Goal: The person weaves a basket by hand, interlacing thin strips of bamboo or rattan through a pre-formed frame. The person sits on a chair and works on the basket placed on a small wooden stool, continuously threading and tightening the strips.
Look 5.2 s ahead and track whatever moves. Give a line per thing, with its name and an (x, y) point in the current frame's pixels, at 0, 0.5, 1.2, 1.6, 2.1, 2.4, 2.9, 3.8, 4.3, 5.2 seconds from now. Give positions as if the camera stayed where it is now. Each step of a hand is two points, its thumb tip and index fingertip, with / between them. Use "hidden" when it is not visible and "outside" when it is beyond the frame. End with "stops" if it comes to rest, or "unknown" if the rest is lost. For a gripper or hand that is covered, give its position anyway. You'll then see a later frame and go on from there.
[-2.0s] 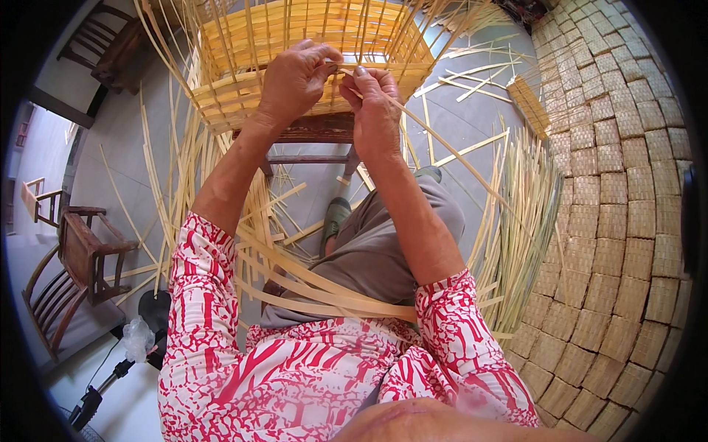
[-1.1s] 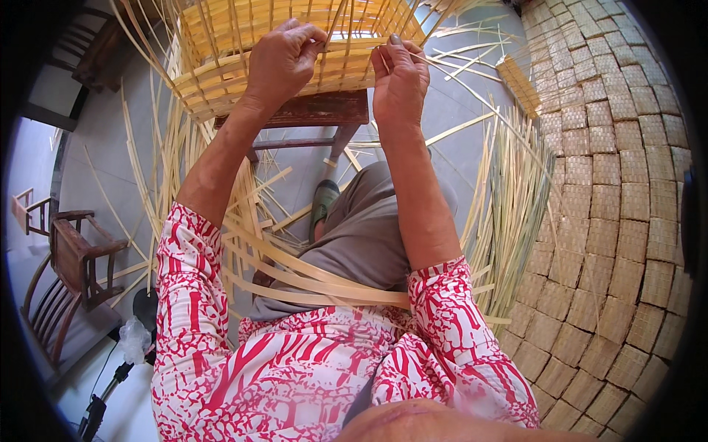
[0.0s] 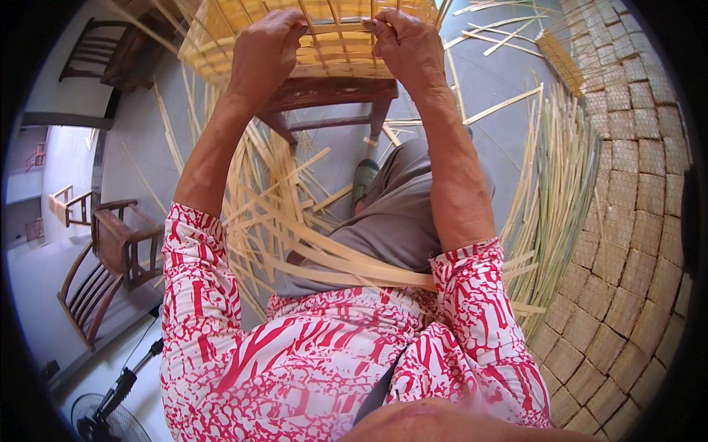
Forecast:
woven bamboo basket: (315, 28) (318, 49) (313, 38) (295, 27) (310, 26) (312, 29) (352, 49) (289, 28) stops
bunch of flat bamboo strips: (343, 263) (343, 263) (343, 263) (343, 263) (343, 263) (343, 263) (343, 263) (338, 241) (306, 264) (276, 281)
left hand: (306, 26)/(303, 18) (339, 5)/(341, 10) (265, 36)/(266, 16) (307, 36)/(308, 25) (312, 21)/(309, 20) (260, 3)/outside (277, 38)/(279, 33) (283, 191)/(285, 175) (260, 203)/(266, 203) (262, 165)/(263, 163)
right hand: (369, 22)/(378, 21) (375, 23)/(374, 33) (368, 25)/(372, 24) (387, 23)/(386, 29) (377, 25)/(377, 32) (387, 24)/(386, 30) (415, 24)/(415, 30) (357, 223)/(356, 204) (334, 265)/(332, 251) (292, 287)/(295, 274)

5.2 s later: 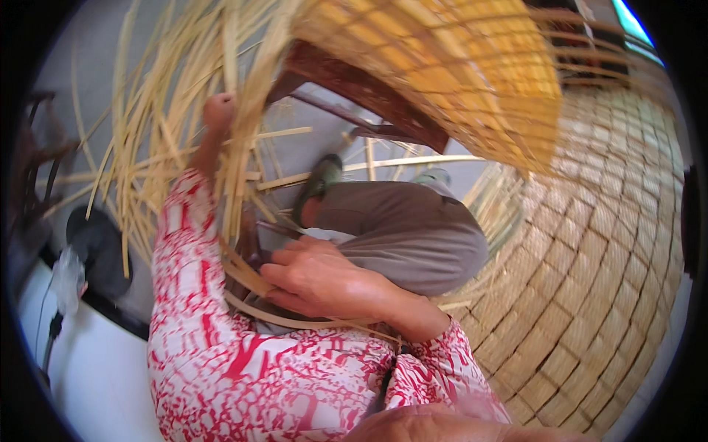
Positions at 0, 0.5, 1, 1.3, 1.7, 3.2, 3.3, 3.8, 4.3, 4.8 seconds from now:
woven bamboo basket: (454, 66) (454, 66) (454, 66) (454, 66) (454, 66) (454, 66) (454, 66) (454, 66) (430, 35) (447, 54)
long flat bamboo strip: (230, 61) (230, 61) (217, 101) (238, 108) (180, 21) (463, 155) (449, 131) (476, 200) (560, 195) (522, 115)
bunch of flat bamboo strips: (260, 285) (270, 303) (267, 306) (264, 310) (278, 292) (341, 278) stops
left hand: (233, 104)/(233, 102) (237, 115)/(236, 110) (218, 106)/(214, 105) (215, 113)/(217, 116) (196, 26)/(197, 31) (342, 37)/(366, 40) (347, 31)/(370, 37) (454, 142)/(471, 147) outside outside
right hand: (278, 296)/(283, 282) (274, 302)/(279, 287) (276, 303)/(282, 290) (270, 313)/(270, 300) (268, 281)/(275, 267) (513, 215)/(512, 203) (513, 221)/(513, 213) (480, 201)/(482, 186) (551, 192)/(548, 181) (510, 109)/(503, 106)

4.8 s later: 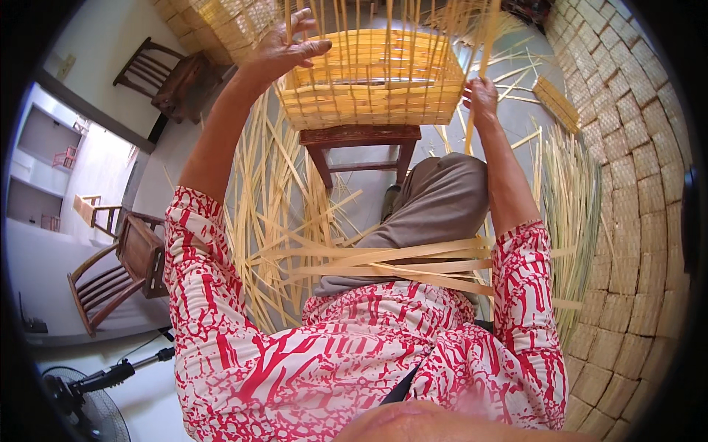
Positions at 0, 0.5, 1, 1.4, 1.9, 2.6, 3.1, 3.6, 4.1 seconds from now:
woven bamboo basket: (371, 77) (374, 79) (375, 79) (366, 79) (347, 78) (348, 79) (359, 75) (354, 75) (363, 80)
long flat bamboo strip: (482, 72) (475, 62) (468, 60) (479, 58) (412, 39) (441, 61) (449, 65) (447, 63) (455, 88)
left hand: (313, 33)/(313, 14) (374, 58)/(383, 50) (410, 35)/(411, 18) (441, 59)/(439, 47) (410, 88)/(426, 74) outside (344, 68)/(339, 60) (351, 70)/(346, 65) (344, 68)/(343, 60)
right hand: (473, 76)/(469, 79) (465, 75)/(459, 80) (459, 77)/(454, 81) (467, 78)/(462, 78) (473, 70)/(459, 58) (449, 75)/(452, 74) (457, 70)/(459, 71) (460, 69)/(463, 68) (463, 90)/(464, 91)

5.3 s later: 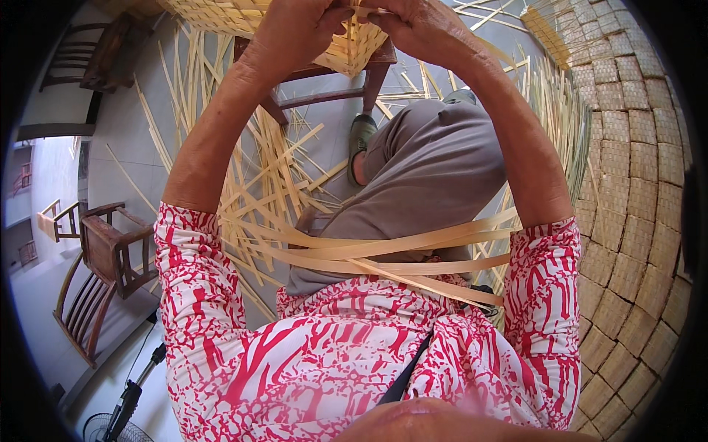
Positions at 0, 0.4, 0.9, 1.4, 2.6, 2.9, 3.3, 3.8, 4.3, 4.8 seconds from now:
woven bamboo basket: (315, 20) (316, 24) (319, 38) (322, 11) outside outside outside outside outside (273, 18)
long flat bamboo strip: (481, 42) (478, 18) (460, 14) (464, 4) (447, 97) (441, 93) (482, 67) outside outside (363, 3)
left hand: (352, 11)/(340, 11) (342, 15)/(331, 15) (341, 56)/(335, 42) (328, 46)/(328, 31) (297, 22)/(280, 18) (298, 21)/(283, 19) (295, 17)/(282, 11) (293, 7)/(285, 5) (273, 27)/(266, 28) (217, 49)/(220, 40)
right hand: (377, 18)/(369, 12) (368, 19)/(370, 14) (355, 47)/(369, 40) (345, 36)/(364, 27) outside outside outside outside outside (366, 3)/(367, 3)

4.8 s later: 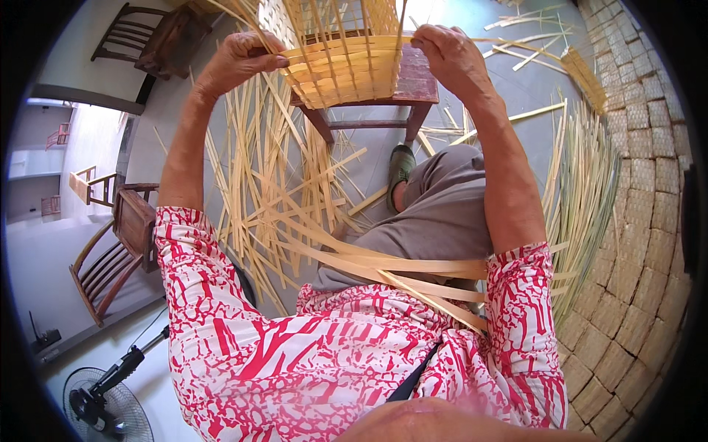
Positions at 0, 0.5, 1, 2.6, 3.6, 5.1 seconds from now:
woven bamboo basket: (337, 42) (342, 44) (347, 37) (338, 17) (341, 23) (343, 15)
long flat bamboo strip: (415, 40) (404, 48) (401, 50) (390, 45) (464, 33) (353, 46)
left hand: (285, 60)/(288, 52) (276, 35)/(280, 33) (327, 57)/(299, 44) (385, 57)/(322, 37) (373, 44)/(376, 35) (336, 59)/(329, 50)
right hand: (418, 39)/(418, 40) (418, 52)/(408, 47) (413, 55)/(402, 51) (401, 53)/(390, 55) (395, 48)/(387, 41) (367, 44)/(374, 36)

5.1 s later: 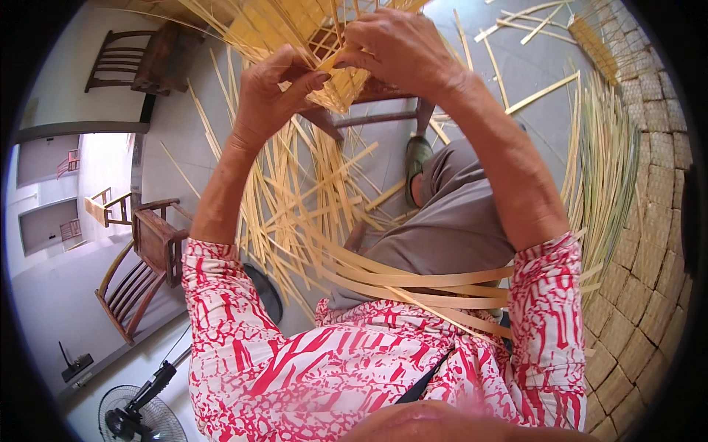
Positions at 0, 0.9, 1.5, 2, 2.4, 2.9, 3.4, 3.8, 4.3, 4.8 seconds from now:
woven bamboo basket: (321, 28) outside outside outside (336, 9) (335, 22) (331, 10) (343, 7) outside (331, 3)
long flat bamboo strip: (337, 60) (476, 144) (458, 111) (426, 7) outside (423, 18) (417, 21) (439, 17) (464, 47) (487, 181)
left hand: (322, 78)/(313, 68) (323, 69)/(309, 61) (319, 65)/(308, 54) (314, 57)/(307, 55) (281, 73)/(272, 74) (255, 83)/(253, 73) (245, 55)/(230, 50) (246, 66)/(225, 63) (335, 33)/(335, 27) (342, 31)/(336, 25)
right hand: (352, 55)/(358, 44) (307, 47)/(300, 43) outside outside (378, 7)/(376, 5) (400, 10)/(398, 15) (396, 19)/(393, 21) (397, 12)/(397, 15) (419, 21)/(409, 19) (346, 26)/(351, 5)

